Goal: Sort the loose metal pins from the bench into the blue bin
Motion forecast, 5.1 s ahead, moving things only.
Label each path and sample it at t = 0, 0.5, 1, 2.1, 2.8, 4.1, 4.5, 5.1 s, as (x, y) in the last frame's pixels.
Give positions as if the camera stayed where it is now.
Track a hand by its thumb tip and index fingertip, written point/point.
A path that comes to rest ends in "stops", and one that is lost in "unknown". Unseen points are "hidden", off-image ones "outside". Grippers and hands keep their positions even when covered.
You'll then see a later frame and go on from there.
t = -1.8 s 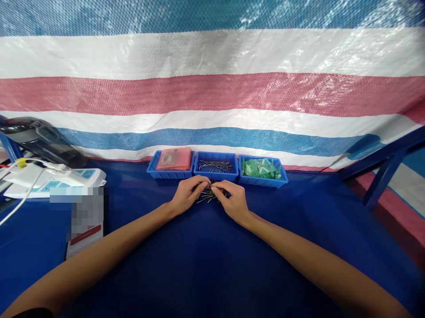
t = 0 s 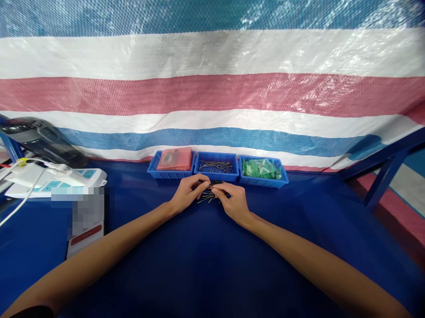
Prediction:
left hand: (209, 183)/(210, 185) (209, 183)/(209, 185) (209, 184)/(210, 188) (211, 185)/(210, 193) (210, 184)/(209, 193) (209, 183)/(209, 193) (210, 183)/(208, 193) (209, 185)/(210, 189)

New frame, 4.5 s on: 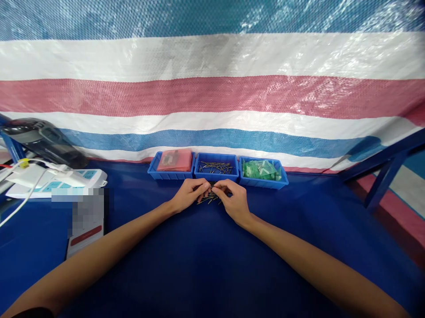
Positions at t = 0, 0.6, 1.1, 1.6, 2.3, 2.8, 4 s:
left hand: (210, 184)/(208, 194) (209, 186)/(210, 190) (205, 183)/(206, 187) (205, 183)/(207, 186) stops

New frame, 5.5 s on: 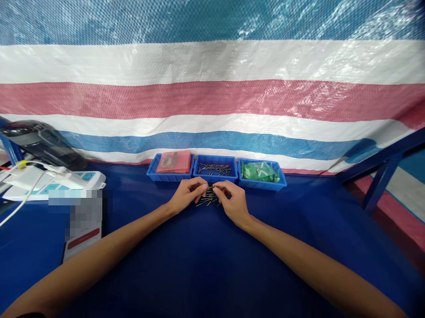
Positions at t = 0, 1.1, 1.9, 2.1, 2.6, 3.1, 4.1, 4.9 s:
right hand: (215, 188)/(212, 188) (217, 187)/(213, 186) (216, 187)/(213, 186) (216, 187)/(213, 186) (217, 187)/(213, 189) (216, 188)/(212, 190) (210, 192)/(212, 198) (209, 193)/(211, 199)

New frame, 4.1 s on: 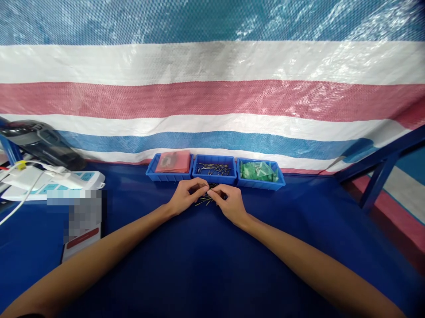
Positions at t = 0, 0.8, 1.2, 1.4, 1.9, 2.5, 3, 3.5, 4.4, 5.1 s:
left hand: (208, 189)/(209, 189) (205, 187)/(208, 188) (201, 185)/(205, 187) (200, 183)/(204, 186) (200, 184)/(206, 181) (201, 183)/(207, 178) (203, 184)/(209, 179) (205, 186)/(208, 181) (208, 189)/(212, 186) (208, 189)/(213, 187)

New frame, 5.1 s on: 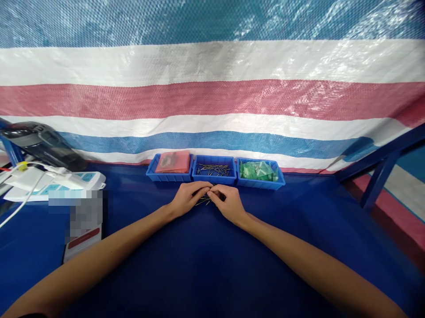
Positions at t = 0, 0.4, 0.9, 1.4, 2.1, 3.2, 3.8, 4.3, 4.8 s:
thin metal pin: (209, 191) (209, 191) (209, 189) (212, 188) (212, 189) (219, 172) hidden hidden hidden
thin metal pin: hidden hidden hidden hidden hidden hidden hidden (213, 197) (208, 185)
left hand: (207, 189)/(213, 187) (208, 189)/(211, 188) (208, 189)/(209, 191) (210, 192)/(211, 189) (209, 192)/(211, 190) (203, 183)/(205, 177) stops
right hand: (209, 192)/(207, 196) (209, 192)/(208, 197) (212, 189)/(212, 199) (214, 189)/(213, 198) (214, 189)/(212, 198) (222, 180)/(217, 184) (214, 188)/(210, 189) (221, 205)/(218, 206) (213, 188)/(209, 187)

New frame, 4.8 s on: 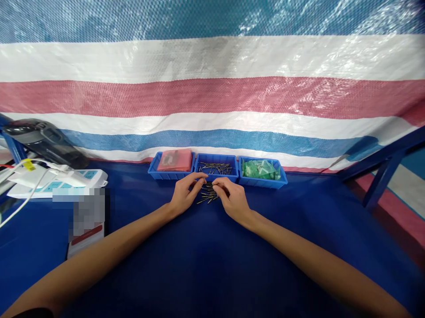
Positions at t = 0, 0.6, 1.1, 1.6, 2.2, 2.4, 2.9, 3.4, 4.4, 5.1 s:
left hand: (203, 180)/(208, 177) (210, 186)/(212, 184) (210, 186)/(209, 188) (211, 187)/(210, 189) (210, 187)/(213, 184) (210, 187)/(213, 183) (212, 189)/(215, 186) (210, 186)/(212, 185) (211, 185)/(209, 192) (212, 186)/(209, 194)
right hand: (215, 186)/(211, 186) (218, 184)/(214, 178) (214, 186)/(212, 189) (216, 185)/(217, 196) (216, 185)/(218, 196) (216, 185)/(219, 198) (215, 185)/(218, 198) (216, 184)/(217, 193) (215, 183)/(218, 195) (216, 182)/(221, 200)

